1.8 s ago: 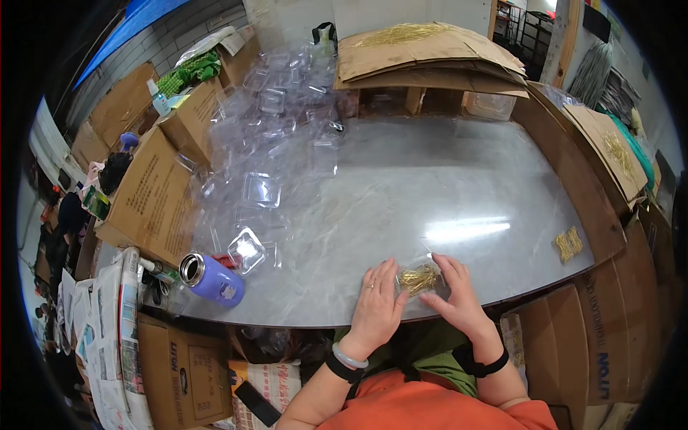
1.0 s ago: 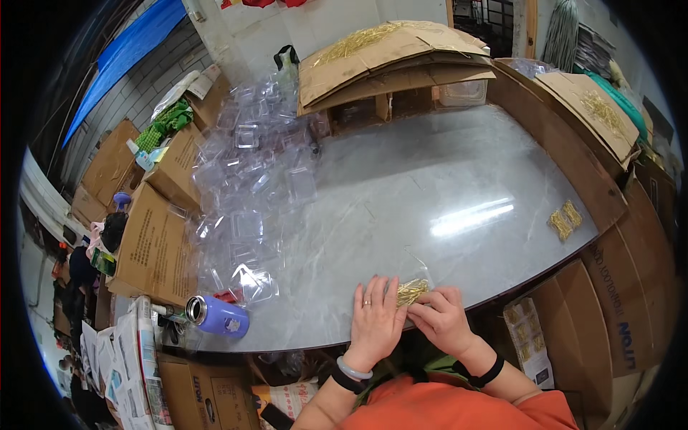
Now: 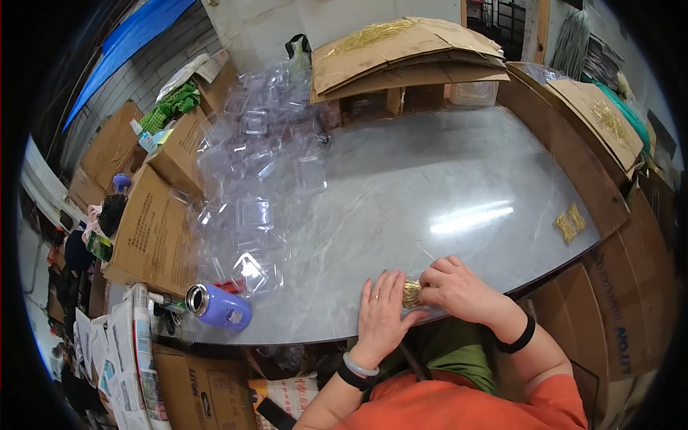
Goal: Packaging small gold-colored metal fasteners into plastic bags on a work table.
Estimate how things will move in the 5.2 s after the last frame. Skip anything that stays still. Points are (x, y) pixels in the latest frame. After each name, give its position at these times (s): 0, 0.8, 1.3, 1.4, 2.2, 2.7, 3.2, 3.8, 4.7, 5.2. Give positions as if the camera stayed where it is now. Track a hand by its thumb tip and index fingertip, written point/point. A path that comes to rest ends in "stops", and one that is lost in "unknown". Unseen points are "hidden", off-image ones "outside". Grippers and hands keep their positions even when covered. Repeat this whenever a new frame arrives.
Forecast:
clear plastic tray of gold pins: (413, 292) (409, 299) (406, 299) (409, 298) (411, 291) (408, 297) (414, 293) (363, 281) hidden hidden
left hand: (423, 312)/(401, 273) (422, 309)/(385, 266) (425, 308)/(387, 266) (426, 309)/(388, 266) (420, 309)/(388, 267) (421, 309)/(396, 271) (415, 304)/(402, 274) (361, 294)/(348, 275) (368, 273)/(386, 247) (415, 251)/(418, 248)
right hand: (432, 302)/(426, 298) (408, 296)/(410, 291) (405, 291)/(409, 285) (410, 295)/(411, 286) (408, 298)/(418, 279) (411, 290)/(411, 279) (421, 299)/(420, 272) (479, 129)/(472, 124) (628, 156)/(626, 159) (614, 135)/(613, 138)

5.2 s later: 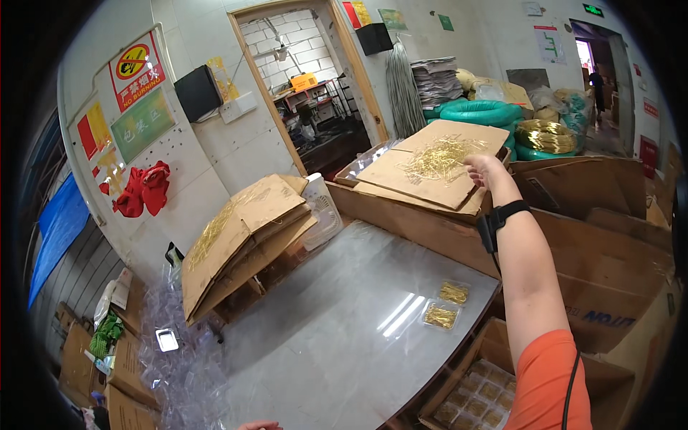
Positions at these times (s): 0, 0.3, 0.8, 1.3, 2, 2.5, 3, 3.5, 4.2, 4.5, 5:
flat cardboard sheet: (435, 162) (439, 160) (434, 148) (417, 177) (331, 333) (301, 371) (306, 389) (314, 386) (304, 391) stops
large pile of gold pins: (441, 160) (445, 156) (440, 145) (424, 172) (327, 313) (288, 362) (290, 372) (301, 365) stops
left hand: outside/(271, 425) outside outside outside outside outside outside outside outside outside outside
right hand: (462, 162)/(465, 163) (471, 166)/(475, 162) (471, 153)/(471, 144) (465, 189)/(476, 162) (380, 378)/(415, 299) (323, 409)/(341, 354) (362, 384)/(364, 374) (383, 388)/(384, 381) (338, 385)/(336, 380) (331, 388)/(330, 382) (298, 385)/(286, 363)

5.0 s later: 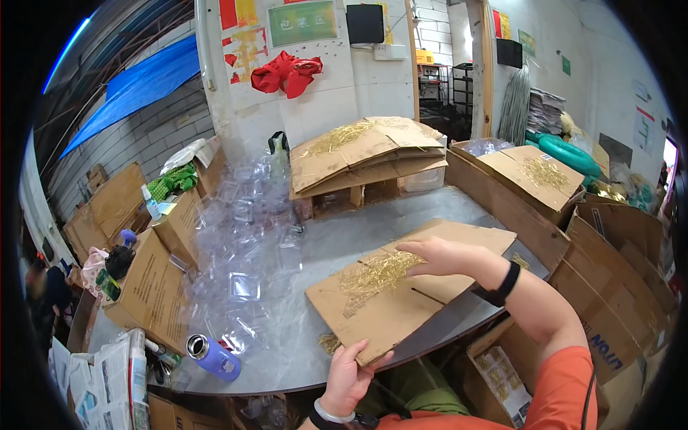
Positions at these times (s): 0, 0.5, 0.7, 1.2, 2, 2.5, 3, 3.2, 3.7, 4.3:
clear plastic tray of gold pins: (329, 343) (329, 343) (329, 343) (329, 343) (339, 339) (344, 337) (354, 345) (347, 347) stops
flat cardboard sheet: (403, 288) (398, 250) (378, 249) (398, 205) (619, 187) hidden hidden hidden hidden hidden
large pile of gold pins: (381, 273) (377, 248) (360, 244) (363, 254) (363, 254) (363, 254) (349, 261) (349, 273) (358, 266) (340, 230)
left hand: (362, 340)/(368, 328) (303, 316)/(329, 303) (293, 337)/(301, 324) (285, 351)/(290, 340) (321, 339)/(326, 334) (357, 353)/(337, 330) (359, 364)/(350, 337) (343, 362)/(331, 330) (334, 289)/(329, 284) (320, 285)/(307, 273)
right hand: (410, 274)/(402, 255) (440, 226)/(433, 224) (435, 202)/(431, 194) (473, 178)/(468, 167) (637, 189)/(638, 165) (443, 269)/(435, 256) (382, 258)/(362, 236) (382, 281)/(364, 264) (379, 257)/(369, 250) (362, 240)/(354, 226)

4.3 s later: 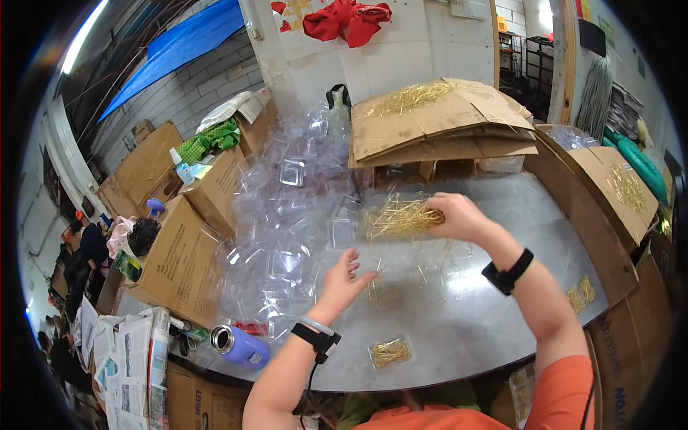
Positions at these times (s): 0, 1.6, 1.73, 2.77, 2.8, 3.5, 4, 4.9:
large pile of gold pins: (406, 217) (509, 197) (515, 216) (510, 208) (507, 209) (543, 195) (546, 194) (505, 192)
left hand: (372, 275)/(358, 256) (397, 371)/(374, 335) (398, 370)/(377, 332) (387, 365)/(371, 336) stops
right hand: (430, 230)/(422, 210) (519, 191)/(513, 189) (520, 212)/(516, 211) (523, 194)/(518, 193) (523, 195)/(518, 194) (566, 189)/(555, 181) (562, 185)/(549, 179) (505, 186)/(500, 189)

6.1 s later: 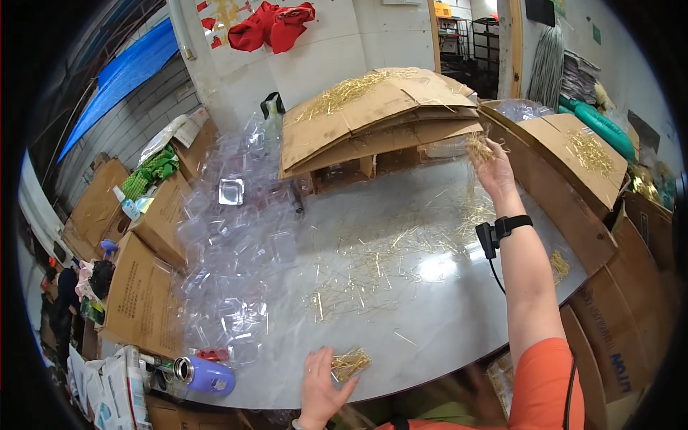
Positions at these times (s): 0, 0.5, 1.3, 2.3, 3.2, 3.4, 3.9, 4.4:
clear plastic tray of gold pins: (348, 364) (348, 363) (338, 365) (335, 371) (322, 359) stops
large pile of gold pins: (480, 148) (429, 157) (430, 225) stops
small bunch of gold pins: hidden hidden (336, 294) (344, 319) (391, 333) (393, 344) (382, 346) (399, 338)
left hand: (356, 377)/(331, 349) (359, 376)/(334, 347) (364, 374)/(338, 347) (361, 372)/(334, 344) (353, 384)/(337, 366) (380, 386)/(368, 369) (388, 375)/(361, 350) (397, 366)/(390, 339)
right hand: (484, 141)/(476, 138) (434, 170)/(424, 161) (372, 193)/(368, 183) (368, 327)/(353, 308) (397, 366)/(389, 347) (402, 361)/(399, 341) (414, 362)/(412, 348) (415, 349)/(414, 336)

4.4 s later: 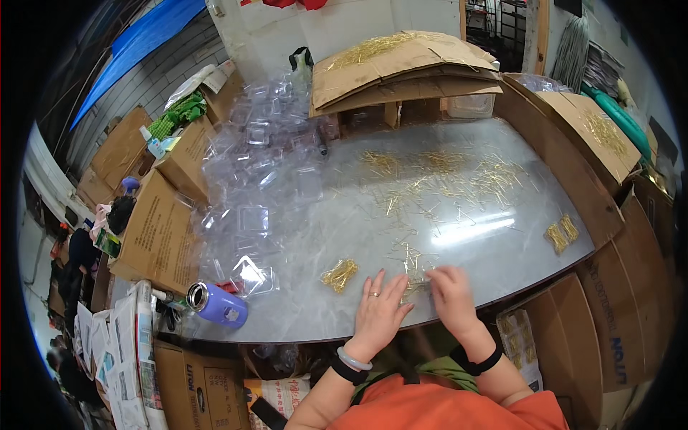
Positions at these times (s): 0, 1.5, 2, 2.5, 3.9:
small bunch of gold pins: (414, 275) (405, 299) (391, 303) (387, 300) (400, 307)
left hand: (409, 306)/(405, 276) (407, 313)/(399, 286) (390, 321)/(378, 289) (380, 311)/(376, 290) (395, 313)/(392, 274)
right hand: (428, 288)/(429, 275) (412, 309)/(407, 282) (409, 314)/(404, 284) (405, 308)/(397, 292) (405, 317)/(397, 289)

